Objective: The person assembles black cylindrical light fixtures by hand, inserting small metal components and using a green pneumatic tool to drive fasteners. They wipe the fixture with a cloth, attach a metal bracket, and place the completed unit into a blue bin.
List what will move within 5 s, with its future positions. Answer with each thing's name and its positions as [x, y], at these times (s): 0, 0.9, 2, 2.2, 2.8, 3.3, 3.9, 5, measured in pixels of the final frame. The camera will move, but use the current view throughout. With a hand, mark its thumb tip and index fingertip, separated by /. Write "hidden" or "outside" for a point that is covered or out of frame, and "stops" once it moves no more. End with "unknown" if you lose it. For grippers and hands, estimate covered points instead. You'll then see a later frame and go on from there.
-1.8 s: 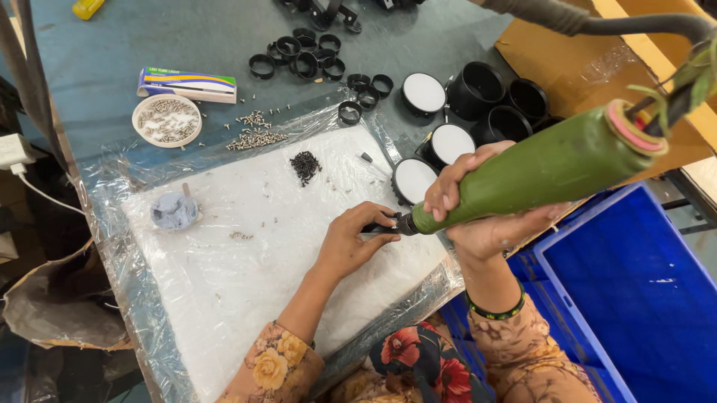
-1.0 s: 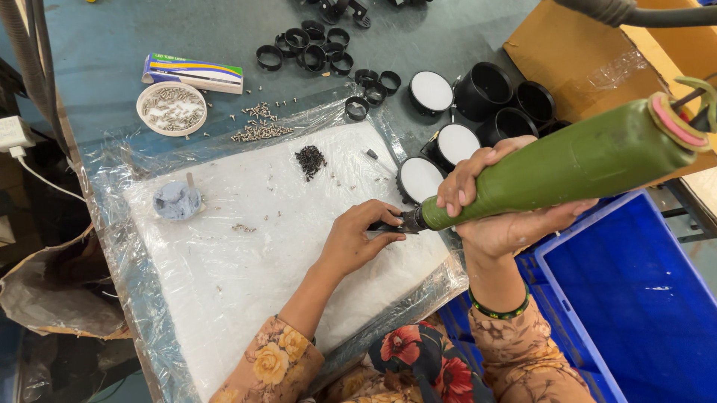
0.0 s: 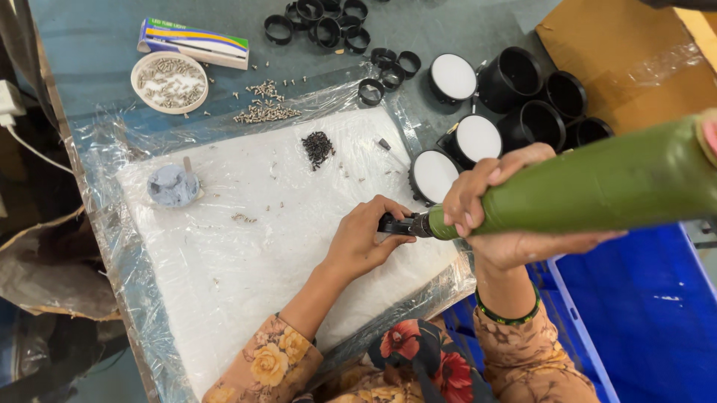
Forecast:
green pneumatic screwdriver: [583, 185] [692, 116] hidden hidden outside stops
round black light fixture with white diffuser: [395, 225] [400, 221] [395, 216] [395, 217] [391, 208] [391, 209] [386, 224] [388, 237]
left hand: [413, 239]/[396, 216] [404, 235]/[399, 201] [396, 224]/[386, 186] [392, 224]/[394, 196] [380, 206]/[376, 184] [367, 225]/[353, 186] [388, 244]/[390, 210] [392, 236]/[390, 216]
right hand: [648, 240]/[505, 179] [603, 203]/[554, 112] [403, 228]/[415, 196] [403, 227]/[413, 196] [409, 223]/[417, 198] [405, 224]/[413, 200] [394, 230]/[402, 207] [280, 196]/[265, 190]

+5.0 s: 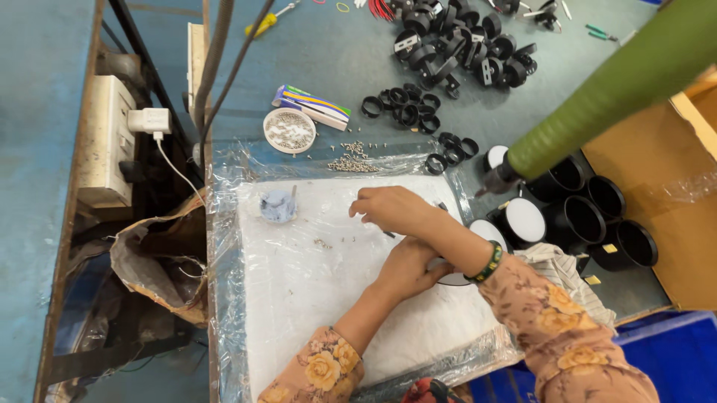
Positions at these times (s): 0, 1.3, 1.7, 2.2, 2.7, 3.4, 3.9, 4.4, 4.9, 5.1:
green pneumatic screwdriver: [605, 95] [605, 95] [605, 95] [605, 95] [605, 95] [641, 200] [618, 212] stops
left hand: [456, 270]/[455, 254] [466, 285]/[471, 263] [466, 290]/[469, 268] [464, 280]/[464, 265] [468, 270]/[465, 255] [462, 267]/[460, 252] [462, 270]/[460, 254] stops
right hand: [363, 221]/[352, 213] [477, 280]/[476, 276] [474, 286]/[474, 279] [467, 277]/[483, 271] [440, 31]/outside [545, 219]/[560, 215] [530, 228]/[543, 225] [527, 231]/[539, 226] [520, 232]/[536, 229] [521, 231]/[535, 229]

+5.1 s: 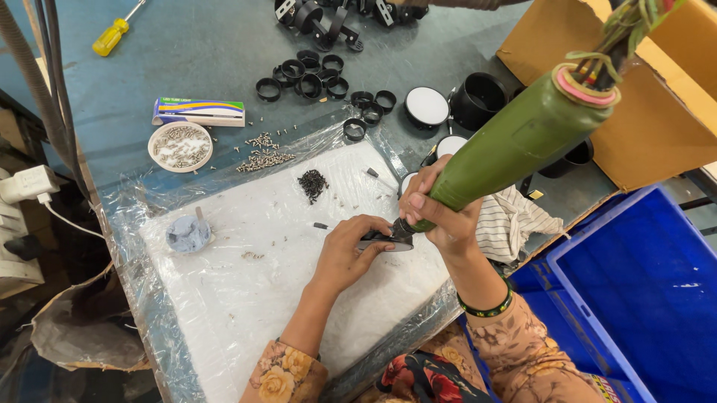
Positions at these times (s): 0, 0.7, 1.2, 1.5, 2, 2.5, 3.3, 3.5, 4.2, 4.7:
green pneumatic screwdriver: [513, 143] [520, 144] [519, 161] [518, 137] [495, 70] [485, 65] [510, 170] [516, 184] [526, 169] [532, 169]
left hand: [392, 246]/[385, 231] [391, 248]/[380, 229] [388, 247]/[369, 228] [390, 248]/[378, 228] [388, 247]/[385, 231] [391, 250]/[388, 235] [391, 253]/[387, 237] [390, 252]/[386, 238] [392, 250]/[384, 232] [390, 249]/[382, 232]
right hand: [415, 196]/[429, 188] [421, 193]/[434, 187] [416, 203]/[430, 196] [534, 199]/[446, 146] [495, 130]/[449, 85] [555, 81]/[492, 25] [566, 187]/[471, 165] [571, 204]/[476, 178] [578, 196]/[482, 172] [582, 185]/[476, 163]

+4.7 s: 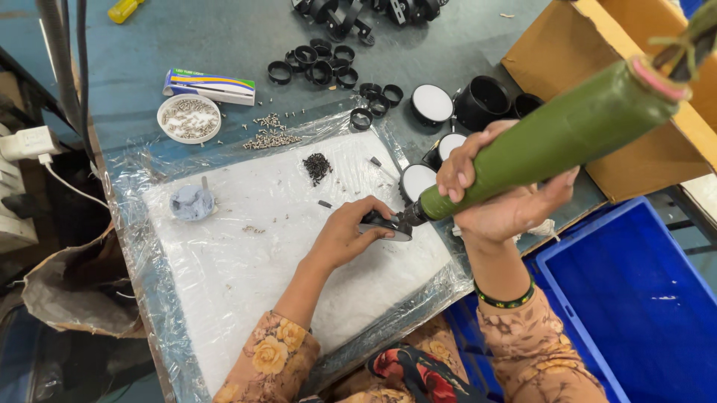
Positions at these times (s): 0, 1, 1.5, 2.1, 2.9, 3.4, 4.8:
green pneumatic screwdriver: [549, 140] outside stops
right hand: [585, 173]/[487, 149] [414, 235]/[405, 226] [407, 224]/[404, 216] [281, 194]/[266, 184] [420, 183]/[412, 180] [412, 217]/[407, 221] [473, 49]/[445, 32]

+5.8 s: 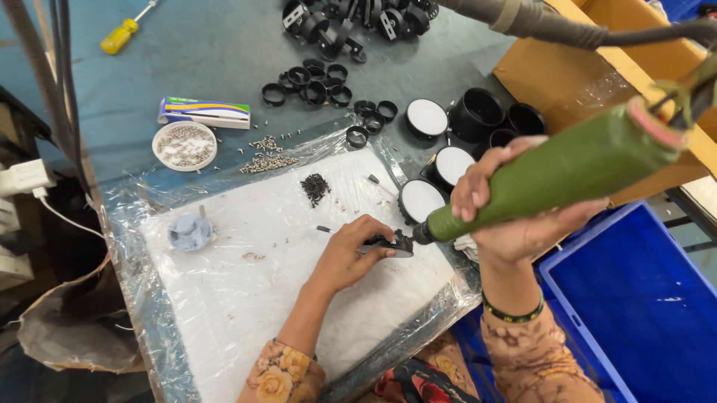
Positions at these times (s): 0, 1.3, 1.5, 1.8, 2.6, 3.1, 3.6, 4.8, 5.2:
green pneumatic screwdriver: [555, 174] [535, 185] [528, 179] [536, 174] [539, 184] [538, 188] [541, 189] [537, 183] [513, 182]
right hand: [617, 201]/[510, 167] [604, 222]/[489, 178] [599, 211]/[486, 173] [601, 209]/[499, 166] [566, 219]/[497, 177] [567, 226]/[497, 177] [582, 229]/[508, 180] [563, 230]/[487, 181] [566, 239]/[488, 191]

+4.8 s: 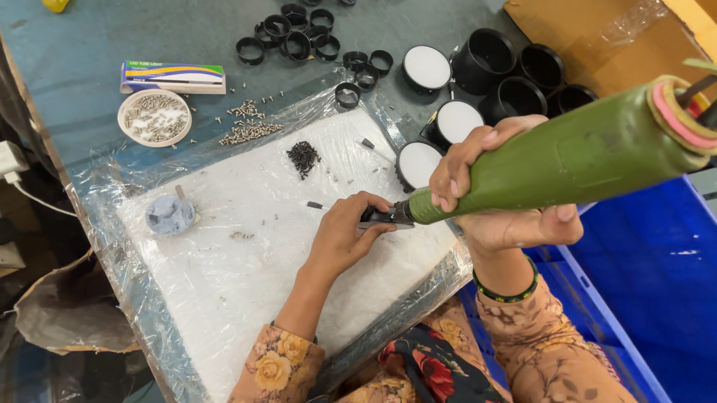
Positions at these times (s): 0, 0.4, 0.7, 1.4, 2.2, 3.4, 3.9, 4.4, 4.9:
green pneumatic screwdriver: [560, 160] [507, 150] [501, 163] outside outside outside outside outside hidden
round black light fixture with white diffuser: [385, 218] [374, 215] [374, 214] [398, 223] [392, 228] [413, 114] stops
hollow black cylindrical housing: [514, 103] [514, 103] [514, 103] [514, 103] [514, 103] [502, 109] [457, 160] [350, 227] [361, 248]
left hand: [393, 229]/[383, 208] [391, 229]/[369, 210] [390, 226]/[367, 208] [394, 236]/[398, 213] [376, 199]/[361, 187] [338, 189]/[322, 173] [339, 185]/[325, 168] [308, 169]/[308, 161] [298, 168]/[303, 161]
right hand: [586, 208]/[493, 146] [589, 216]/[494, 158] [590, 244]/[497, 178] [517, 180]/[535, 120] [406, 227]/[407, 204] [498, 133]/[501, 122] [494, 160]/[476, 149] [391, 217]/[371, 216] [373, 286]/[381, 229]

